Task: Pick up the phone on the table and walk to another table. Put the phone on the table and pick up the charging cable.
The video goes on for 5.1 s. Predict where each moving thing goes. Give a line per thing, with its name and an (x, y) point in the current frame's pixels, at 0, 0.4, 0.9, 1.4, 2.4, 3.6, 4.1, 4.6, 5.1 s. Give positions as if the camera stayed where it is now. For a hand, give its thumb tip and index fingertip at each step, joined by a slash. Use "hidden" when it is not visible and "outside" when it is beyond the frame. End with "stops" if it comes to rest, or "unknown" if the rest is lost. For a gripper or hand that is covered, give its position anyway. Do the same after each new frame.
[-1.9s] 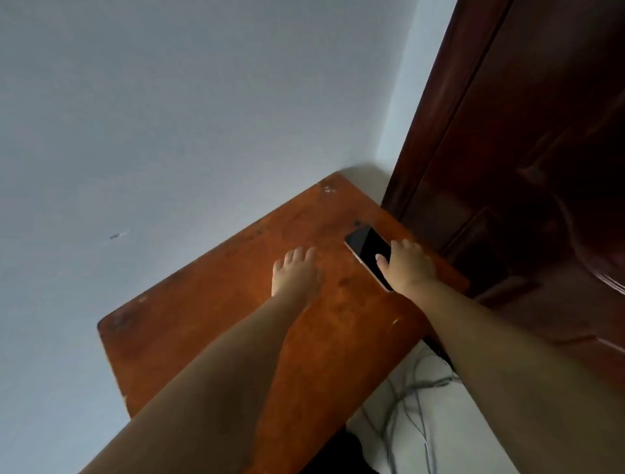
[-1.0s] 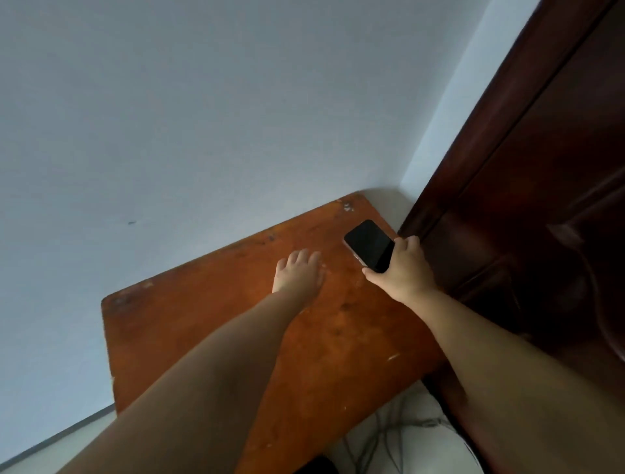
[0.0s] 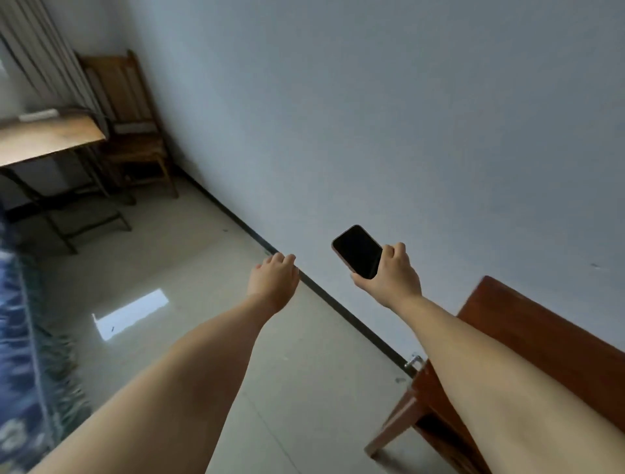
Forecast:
black smartphone: (363, 256) (191, 244) (96, 183) (27, 150) (21, 105) (52, 127) stops
white charger with cable: hidden outside outside outside outside outside outside outside (32, 108)
left hand: (295, 266)/(292, 258) (108, 263)/(109, 259) (29, 203)/(28, 205) outside outside (31, 136)/(28, 133) (1, 143)/outside outside (4, 134)/(2, 135)
right hand: (352, 273)/(383, 256) (178, 261)/(210, 241) (90, 196)/(112, 179) (25, 162)/(40, 147) (20, 113)/(31, 105) (49, 130)/(62, 126) (10, 121)/(10, 121) outside (30, 109)/(32, 107)

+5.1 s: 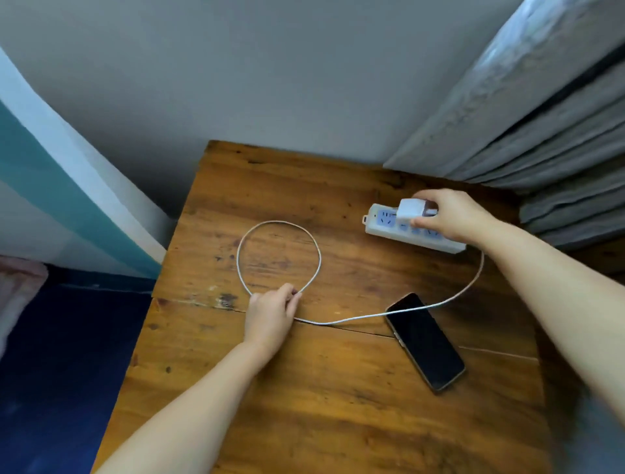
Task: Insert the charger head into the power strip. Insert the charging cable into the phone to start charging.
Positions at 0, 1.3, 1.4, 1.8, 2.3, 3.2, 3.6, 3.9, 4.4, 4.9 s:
black smartphone: (425, 342) (425, 342) (425, 342) (425, 342) (425, 339) (362, 290) (364, 292) (365, 296) (342, 320) (308, 312)
white charger with cable: (412, 210) (419, 214) (426, 217) (433, 222) (419, 213) (425, 217) (430, 221) (428, 219) stops
left hand: (298, 295)/(293, 299) (355, 288)/(354, 290) (362, 290)/(360, 293) (412, 347)/(397, 340) (398, 321)/(391, 313) (332, 278)/(337, 273) (334, 276)/(340, 268) (337, 273)/(345, 268) (292, 279)/(321, 289) (261, 275)/(289, 281)
right hand: (409, 222)/(413, 195) (414, 227)/(405, 213) (380, 238)/(367, 228) (409, 352)/(403, 359) (459, 330)/(443, 340) (409, 332)/(392, 323) (402, 341)/(400, 369) (399, 345)/(383, 348) (366, 318)/(347, 324) (334, 311)/(315, 315)

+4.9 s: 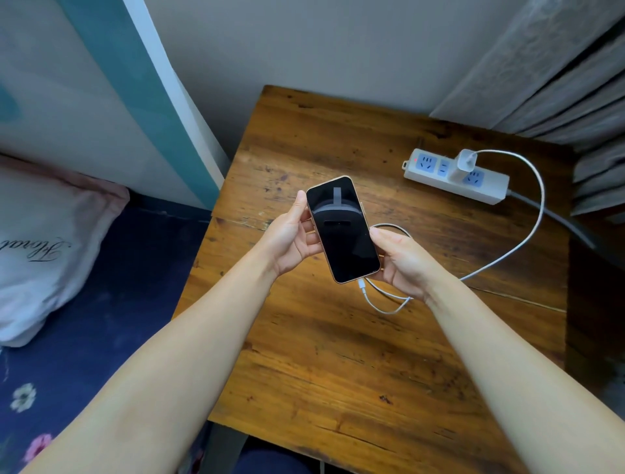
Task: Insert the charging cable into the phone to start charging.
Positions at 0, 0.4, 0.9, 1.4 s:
black smartphone: (343, 229) (343, 226) (310, 228) (277, 237)
left hand: (305, 194)/(328, 204) (306, 190)/(330, 200) (265, 201)/(289, 206) (220, 239)/(240, 242)
right hand: (366, 231)/(349, 233) (366, 227)/(349, 229) (328, 227)/(314, 226) (287, 228)/(279, 228)

